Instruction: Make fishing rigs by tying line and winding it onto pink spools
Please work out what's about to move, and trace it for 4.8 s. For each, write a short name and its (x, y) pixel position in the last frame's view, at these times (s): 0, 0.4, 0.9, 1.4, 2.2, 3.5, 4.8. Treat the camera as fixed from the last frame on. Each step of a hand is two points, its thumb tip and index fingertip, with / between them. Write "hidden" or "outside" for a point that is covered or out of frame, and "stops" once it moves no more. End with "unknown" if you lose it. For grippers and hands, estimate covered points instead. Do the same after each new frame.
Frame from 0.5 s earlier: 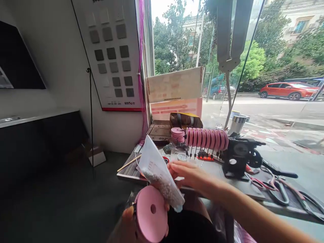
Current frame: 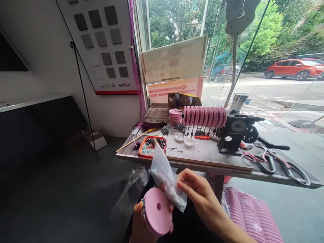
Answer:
pink foam spool: (157, 211) (143, 212) (163, 213) (165, 225) (186, 217) (183, 210) (183, 210)
translucent plastic bag of white beads: (167, 178) (195, 185) (191, 188) (191, 195) (199, 191) outside outside
left hand: (141, 200)/(164, 192) (132, 210)/(156, 188) (152, 207)/(176, 192) (153, 220)/(176, 204) (192, 233)/(187, 205) outside outside
right hand: (177, 181)/(181, 189) (200, 166)/(203, 174) (195, 166)/(201, 175) (200, 171)/(202, 180) (209, 184)/(212, 194) outside outside

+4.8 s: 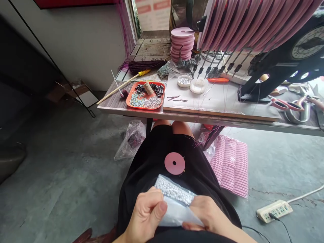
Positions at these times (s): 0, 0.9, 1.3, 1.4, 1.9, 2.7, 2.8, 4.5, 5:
translucent plastic bag of white beads: (176, 201) (180, 167) (184, 129) (188, 124) (205, 96) (213, 86) (210, 90) hidden outside
left hand: (165, 201)/(151, 219) (173, 173)/(165, 161) (170, 154)/(176, 129) (182, 145)/(184, 127) (207, 94)/(198, 92) (213, 81)/(204, 84) (209, 88)/(199, 88) unknown
right hand: (182, 222)/(200, 228) (194, 167)/(198, 177) (217, 118)/(219, 129) (217, 108)/(217, 117) (229, 97)/(220, 100) (231, 91)/(225, 94) (232, 92)/(223, 94) unknown

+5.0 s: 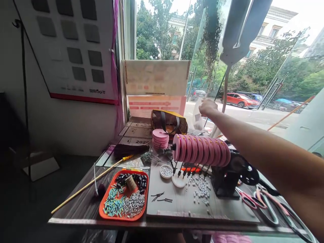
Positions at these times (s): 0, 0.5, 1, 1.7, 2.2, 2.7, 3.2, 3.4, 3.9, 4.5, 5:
right hand: (195, 104)/(197, 106) (222, 213)/(222, 220) (220, 214)/(221, 218) (223, 213)/(220, 212) (224, 212)/(219, 205) (228, 209)/(221, 203) (226, 207)/(219, 205) (225, 207)/(224, 212) (228, 209)/(225, 211) outside outside

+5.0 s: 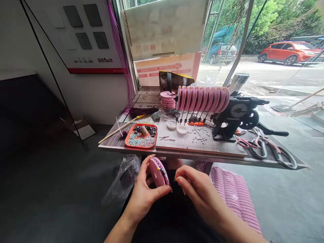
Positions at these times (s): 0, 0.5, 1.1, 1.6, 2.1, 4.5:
pink foam spool: (159, 173) (158, 177) (160, 177) (165, 179) (166, 180) (149, 100)
left hand: (171, 184)/(154, 156) (163, 173)/(157, 163) (163, 172)/(160, 166) (166, 168)/(170, 174) (168, 167)/(171, 174) unknown
right hand: (178, 177)/(179, 186) (170, 178)/(172, 189) (167, 179)/(169, 189) (168, 176)/(172, 184) (169, 176)/(171, 182) unknown

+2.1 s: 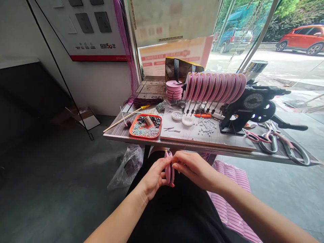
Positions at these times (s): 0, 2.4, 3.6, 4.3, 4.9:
pink foam spool: (169, 168) (153, 91) stops

